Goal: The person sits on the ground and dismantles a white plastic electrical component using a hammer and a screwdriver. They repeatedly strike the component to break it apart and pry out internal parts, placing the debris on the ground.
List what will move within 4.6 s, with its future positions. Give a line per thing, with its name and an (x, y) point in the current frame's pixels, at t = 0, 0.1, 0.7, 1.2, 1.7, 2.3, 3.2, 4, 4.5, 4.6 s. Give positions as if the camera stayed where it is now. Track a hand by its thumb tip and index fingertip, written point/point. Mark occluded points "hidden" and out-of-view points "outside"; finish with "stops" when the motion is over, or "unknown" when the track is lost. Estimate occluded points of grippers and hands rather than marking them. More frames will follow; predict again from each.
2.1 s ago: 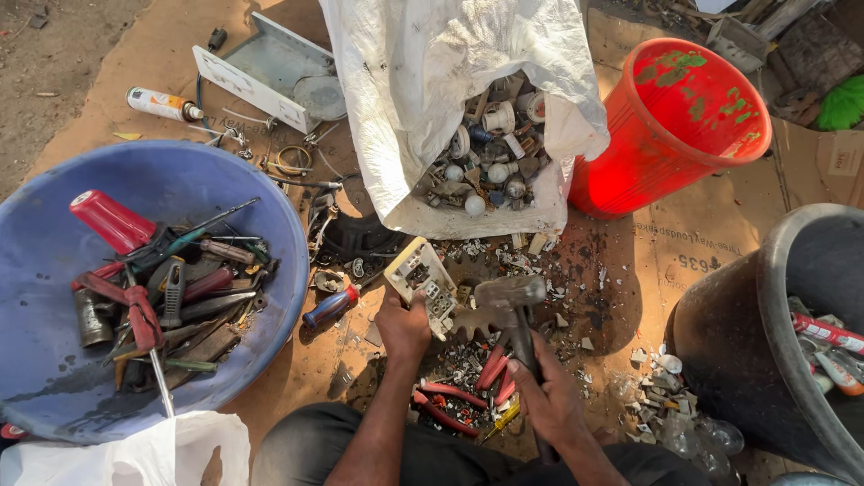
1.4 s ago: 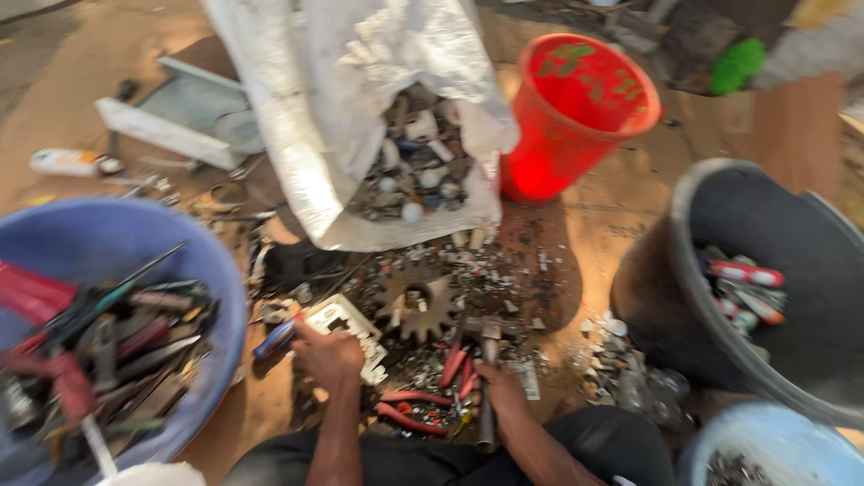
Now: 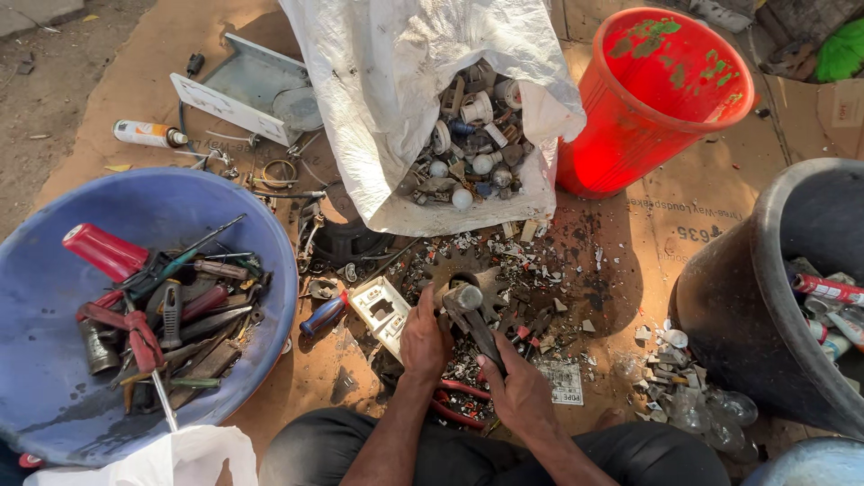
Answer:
metal hammer with dark handle: (478, 324) (473, 322) (476, 321) (481, 316) (487, 320) (481, 326) (511, 334) (507, 351) (531, 353) (531, 353)
small switch piece with metal contact: (443, 297) (439, 295) (438, 297) (438, 296) (440, 295) (428, 301) (440, 303) (483, 334) stops
left hand: (444, 318)/(426, 281) (445, 317)/(424, 282) (447, 318)/(425, 285) (442, 318)/(425, 283) (442, 318)/(426, 281) (424, 312)/(417, 294) (446, 317)/(433, 300) (477, 330)/(480, 333) (480, 329)/(484, 342) (481, 332)/(485, 344)
right hand: (483, 361)/(490, 334) (480, 359)/(486, 332) (482, 355)/(493, 327) (486, 351)/(496, 327) (487, 353)/(495, 327) (481, 359)/(488, 327) (506, 342)/(503, 346) (496, 351)/(515, 318) (493, 352)/(485, 334) (493, 352)/(485, 337)

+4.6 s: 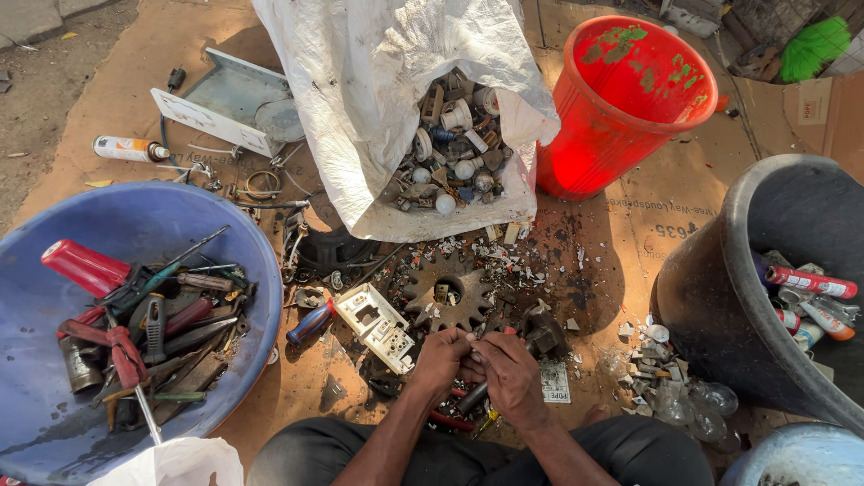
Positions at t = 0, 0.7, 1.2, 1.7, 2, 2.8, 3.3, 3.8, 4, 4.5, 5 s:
metal hammer with dark handle: (521, 352) (521, 352) (518, 352) (541, 342) (476, 331) (468, 325) (475, 323) (474, 330) (464, 327) (486, 336) (484, 343)
small switch piece with metal contact: (471, 340) (471, 333) (436, 310) (437, 308) (435, 307) (433, 310) (436, 311) (434, 312) (435, 314) (439, 319) (465, 333)
left hand: (470, 334)/(475, 345) (464, 342)/(465, 339) (444, 329)/(436, 327) (436, 329)/(436, 328) (434, 331)/(437, 327) (437, 329)/(439, 323) (437, 328)/(435, 332) (435, 328)/(434, 327) (433, 329)/(433, 331) (430, 314)/(435, 315) (459, 333)/(467, 331)
right hand: (482, 353)/(473, 338) (482, 350)/(475, 338) (499, 358)/(526, 348) (519, 351)/(529, 339) (477, 365)/(492, 320) (478, 366)/(488, 326) (473, 358)/(485, 320) (467, 358)/(480, 316) (466, 358)/(478, 319) (483, 347)/(478, 333) (491, 340)/(496, 323)

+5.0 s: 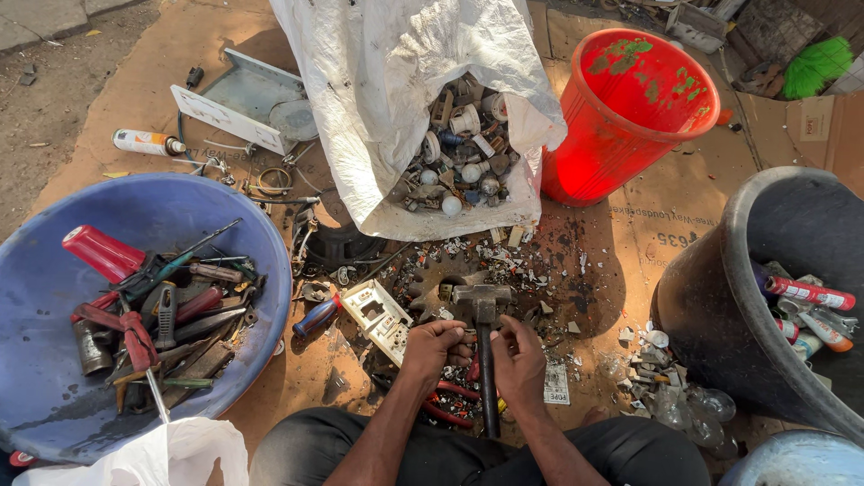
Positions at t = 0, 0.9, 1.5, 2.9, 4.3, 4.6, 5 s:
white plastic switch plate: (379, 319) (379, 319) (379, 319) (379, 319) (329, 331) (340, 339) (336, 347)
left hand: (460, 329)/(468, 327) (427, 303)/(428, 298) (348, 235)/(339, 233) (409, 315)/(411, 317) (318, 328)/(301, 318) (333, 332)/(311, 320) (384, 327)/(383, 325)
right hand: (491, 336)/(496, 320) (485, 337)/(486, 323) (467, 349)/(465, 342) (507, 359)/(506, 353) (516, 391)/(516, 368) (465, 375)/(492, 337) (470, 365)/(474, 350)

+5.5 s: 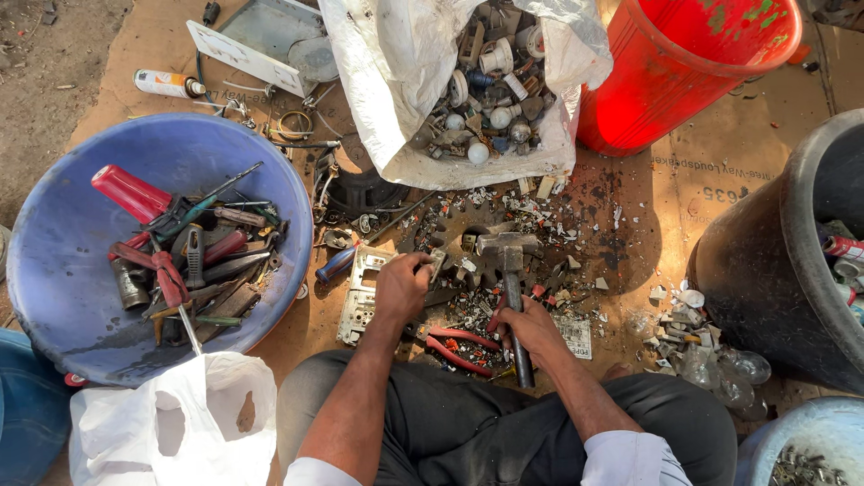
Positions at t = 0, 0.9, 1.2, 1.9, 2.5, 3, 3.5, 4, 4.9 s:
metal hammer with dark handle: (513, 290) (508, 291) (507, 290) (503, 279) (492, 276) (495, 279) (496, 276) (502, 274) (492, 281)
small grey-white switch module: (435, 263) (460, 255) (460, 259) (452, 256) stops
left hand: (428, 266)/(429, 260) (459, 270)/(450, 247) (453, 271)/(445, 257) (453, 272)/(443, 262) (446, 270)/(444, 258) (442, 270)/(442, 260) (435, 271)/(444, 255) (448, 264)/(452, 241) (449, 266)/(452, 243)
right hand: (499, 316)/(499, 312) (493, 307)/(493, 309) (509, 289)/(494, 302) (496, 301)/(509, 274) (492, 303)/(503, 278) (493, 306)/(504, 281) (493, 304)/(504, 279) (498, 307)/(508, 282) (495, 307)/(507, 285)

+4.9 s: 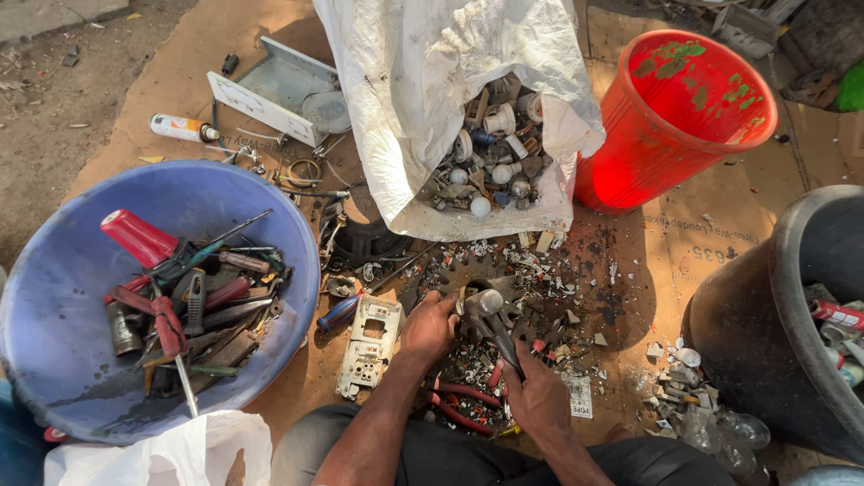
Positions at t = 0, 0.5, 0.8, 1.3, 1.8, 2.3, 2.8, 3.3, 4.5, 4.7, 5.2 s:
metal hammer with dark handle: (498, 331) (506, 329) (504, 325) (508, 326) (515, 341) (512, 348) (504, 349) stops
small grey-white switch module: (459, 306) (460, 298) (459, 302) (459, 304) (431, 298) (462, 314) (493, 330) (498, 345) (403, 331) (387, 328) (386, 327)
left hand: (455, 313)/(459, 290) (454, 312)/(459, 290) (454, 315)/(457, 290) (452, 315)/(457, 292) (438, 308)/(435, 288) (462, 314)/(458, 307) (496, 347)/(498, 341) (491, 344)/(495, 333) (370, 335)/(375, 333) (383, 330)/(387, 329) (370, 312)/(389, 299)
right hand: (502, 359)/(514, 335) (503, 360)/(519, 333) (502, 359)/(513, 333) (505, 359)/(512, 336) (504, 357)/(505, 355) (498, 363)/(507, 354) (507, 348)/(499, 351) (507, 347)/(499, 346) (392, 233)/(392, 235) (398, 236)/(396, 236) (483, 299)/(479, 294)

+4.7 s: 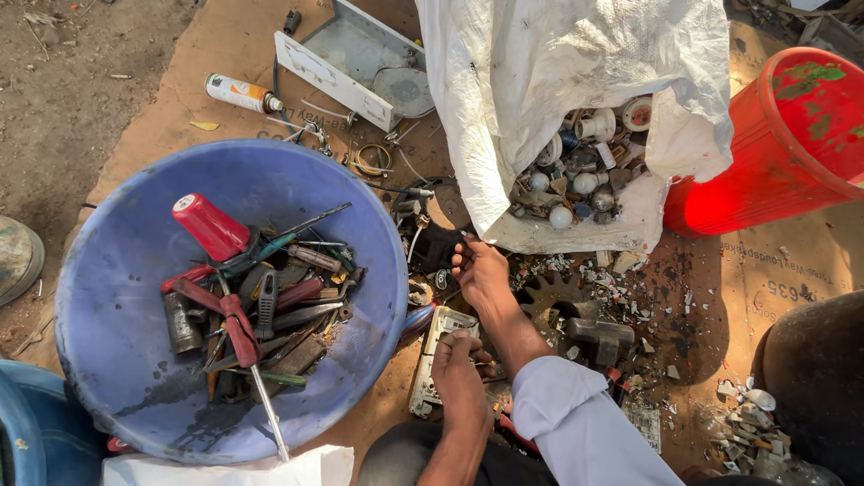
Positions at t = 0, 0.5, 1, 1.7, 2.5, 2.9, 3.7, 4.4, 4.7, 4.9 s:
metal hammer with dark handle: (603, 358) (603, 358) (603, 358) (603, 358) (603, 358) (603, 358) (603, 358) (581, 356) (579, 346) (563, 342)
small grey-white switch module: (470, 335) (466, 333) (509, 346) (542, 379) (531, 380) hidden hidden hidden hidden hidden
small white plastic fragment: hidden hidden hidden hidden (584, 354) (545, 383) (511, 322) (522, 314) (520, 313) (504, 318)
left hand: (466, 336)/(469, 335) (450, 316)/(469, 304) (501, 340)/(514, 317) (515, 360)/(531, 353) (557, 386)/(561, 375) outside (521, 327)/(519, 312) (511, 321)/(513, 313) stops
right hand: (472, 237)/(469, 237) (574, 314)/(568, 308) outside (565, 383)/(556, 377) (597, 360)/(594, 356) (557, 390)/(555, 382) (575, 372)/(587, 360) (553, 371)/(556, 364) (564, 363)/(568, 359) (563, 365)/(576, 343)

